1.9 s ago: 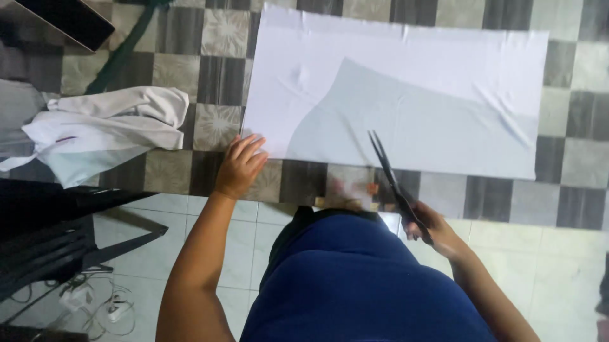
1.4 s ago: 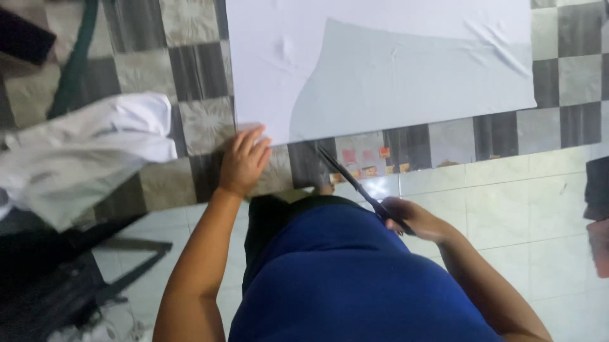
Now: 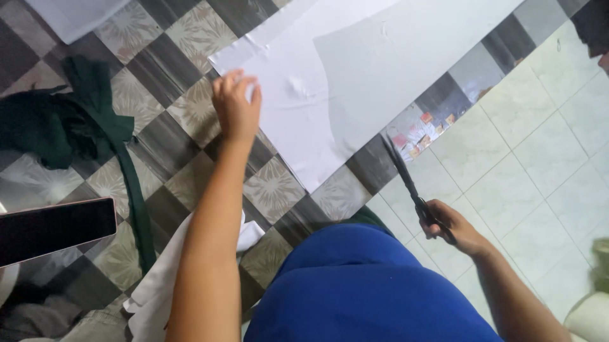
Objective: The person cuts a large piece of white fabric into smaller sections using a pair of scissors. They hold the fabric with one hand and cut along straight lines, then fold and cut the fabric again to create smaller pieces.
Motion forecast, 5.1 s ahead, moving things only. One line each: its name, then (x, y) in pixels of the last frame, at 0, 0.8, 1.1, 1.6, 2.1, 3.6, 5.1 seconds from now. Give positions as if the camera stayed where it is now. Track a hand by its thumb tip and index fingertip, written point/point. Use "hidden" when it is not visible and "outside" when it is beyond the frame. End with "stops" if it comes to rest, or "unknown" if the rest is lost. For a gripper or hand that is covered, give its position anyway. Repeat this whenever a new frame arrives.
black scissors: (415, 196) (473, 64) (512, 26) (540, 1) (537, 2) outside (416, 199)
large white fabric with gray panel: (366, 71) (366, 71) (366, 71) (366, 71) (372, 47) (366, 65) (366, 65)
left hand: (257, 88)/(254, 84) (245, 54)/(242, 40) (288, 35)/(287, 22) (303, 23)/(301, 15) (300, 21)/(300, 19) (318, 47)/(314, 30) (327, 176)/(322, 172)
right hand: (426, 228)/(416, 218) (459, 104)/(472, 89) (491, 54)/(500, 45) (509, 39)/(515, 32) (513, 37)/(519, 33) outside (429, 223)/(427, 218)

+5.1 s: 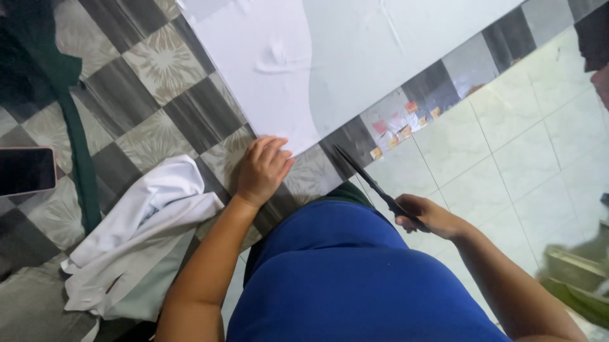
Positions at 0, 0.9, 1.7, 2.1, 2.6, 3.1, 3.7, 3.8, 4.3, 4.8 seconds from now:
black scissors: (383, 195) (340, 177) (338, 173) (339, 173) (336, 174) (332, 175) (321, 156) (320, 155) (316, 155) (314, 151)
large white fabric with gray panel: (357, 43) (349, 53) (349, 54) (348, 56) (347, 59) (343, 57) (345, 55) (346, 54) stops
right hand: (390, 221)/(391, 214) (345, 210)/(348, 200) (343, 206)/(347, 198) (343, 204)/(350, 203) (339, 205)/(346, 206) (335, 206)/(340, 210) (322, 183)/(326, 190) (320, 182)/(324, 190) (309, 185)/(317, 194) (311, 176)/(312, 189)

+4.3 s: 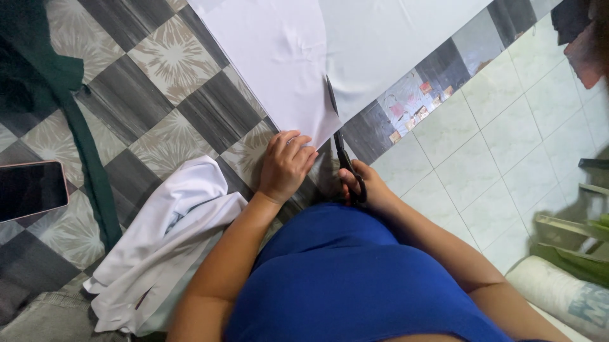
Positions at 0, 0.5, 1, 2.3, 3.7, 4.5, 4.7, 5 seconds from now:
black scissors: (340, 143) (339, 139) (334, 127) (329, 115) (339, 86) (348, 75) (348, 71) (343, 57)
large white fabric with gray panel: (354, 38) (356, 37) (359, 31) (360, 24) (364, 19) (367, 16) (368, 13) (369, 10)
right hand: (337, 173)/(343, 182) (339, 164)/(339, 177) (336, 145)/(331, 161) (329, 135)/(324, 152) (338, 101)/(341, 119) (343, 100)/(356, 107) (345, 93)/(356, 105) (341, 74)/(352, 90)

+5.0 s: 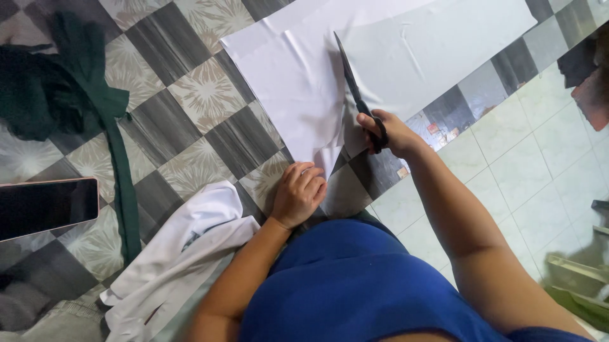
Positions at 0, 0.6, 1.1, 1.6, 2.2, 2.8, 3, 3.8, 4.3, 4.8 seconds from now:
black scissors: (358, 98) (357, 90) (360, 91) (355, 76) (351, 68) (349, 60) (346, 50) (341, 33) (392, 77) (405, 171)
large white fabric with gray panel: (383, 59) (384, 57) (385, 55) (388, 49) (390, 43) (391, 39) (394, 38) (420, 16) stops
small white fabric scraps: hidden hidden hidden hidden hidden hidden hidden (291, 79) (293, 120) (286, 140)
left hand: (326, 181)/(321, 182) (327, 181)/(321, 182) (326, 181)/(321, 182) (325, 180)/(321, 182) (324, 181)/(320, 182) (325, 181)/(319, 182) (325, 181)/(318, 182) (328, 183)/(323, 182) (282, 221)/(276, 218) (291, 220)/(288, 207)
right hand: (355, 113)/(364, 127) (355, 106)/(365, 122) (355, 114)/(366, 120) (354, 88)/(360, 109) (352, 79)/(356, 101) (346, 79)/(359, 92) (346, 61)/(356, 84) (337, 39)/(347, 66) (404, 105)/(408, 102) (432, 187)/(432, 178)

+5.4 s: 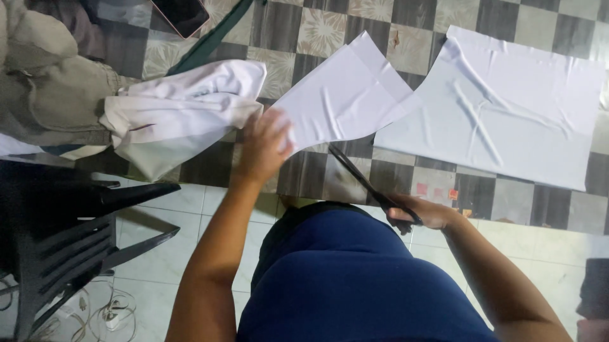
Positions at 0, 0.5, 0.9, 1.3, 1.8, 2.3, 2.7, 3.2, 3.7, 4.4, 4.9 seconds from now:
black scissors: (374, 191) (349, 176) (347, 175) (334, 160) (325, 155) (319, 147) (401, 202) (380, 173) (374, 170) (358, 147) (357, 145)
left hand: (292, 139)/(291, 125) (296, 151)/(293, 149) (294, 152)/(293, 151) (296, 152)/(294, 153) (298, 157)/(297, 156) (294, 157)/(292, 157) (323, 154)/(325, 144) (316, 142)/(315, 142) (311, 141)/(309, 140) stops
right hand: (382, 211)/(387, 217) (353, 191)/(360, 202) (349, 195)/(359, 197) (336, 178)/(349, 189) (328, 178)/(340, 178) (321, 171)/(334, 171) (402, 222)/(410, 228) (382, 194)/(388, 199) (375, 193)/(384, 197) (357, 166)/(364, 177) (358, 169)/(369, 172)

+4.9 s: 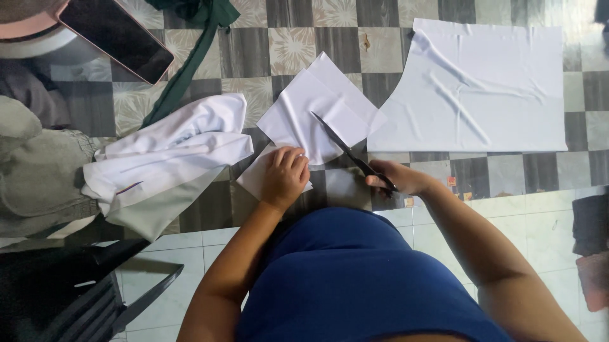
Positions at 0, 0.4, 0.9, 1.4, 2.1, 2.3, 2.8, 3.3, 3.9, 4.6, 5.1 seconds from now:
black scissors: (353, 157) (334, 137) (328, 128) (347, 118) (443, 152) (480, 165) (568, 171) (603, 203) (574, 121) (550, 126) (545, 160)
large white fabric with gray panel: (476, 89) (476, 89) (476, 89) (476, 89) (476, 89) (476, 89) (476, 89) (476, 89) (481, 92) (474, 91) (457, 112)
small white fabric scraps: (317, 112) (316, 114) (315, 112) (312, 117) (345, 93) (341, 71) (504, 69) outside hidden hidden hidden
left hand: (306, 162)/(305, 161) (308, 163)/(306, 163) (308, 163)/(306, 162) (287, 168)/(294, 154) (348, 124)/(358, 87) (346, 96)/(355, 78) (526, 48)/(520, 42) outside (370, 120)/(359, 118) (355, 139)/(348, 140) (319, 124)/(308, 111)
right hand: (360, 180)/(371, 181) (342, 156)/(354, 161) (331, 148)/(343, 153) (351, 140)/(356, 143) (436, 176)/(436, 181) (474, 187)/(470, 192) (560, 180)/(551, 186) (601, 214)/(584, 223) (567, 151)/(579, 144) (540, 153)/(552, 150) (540, 192)/(545, 183)

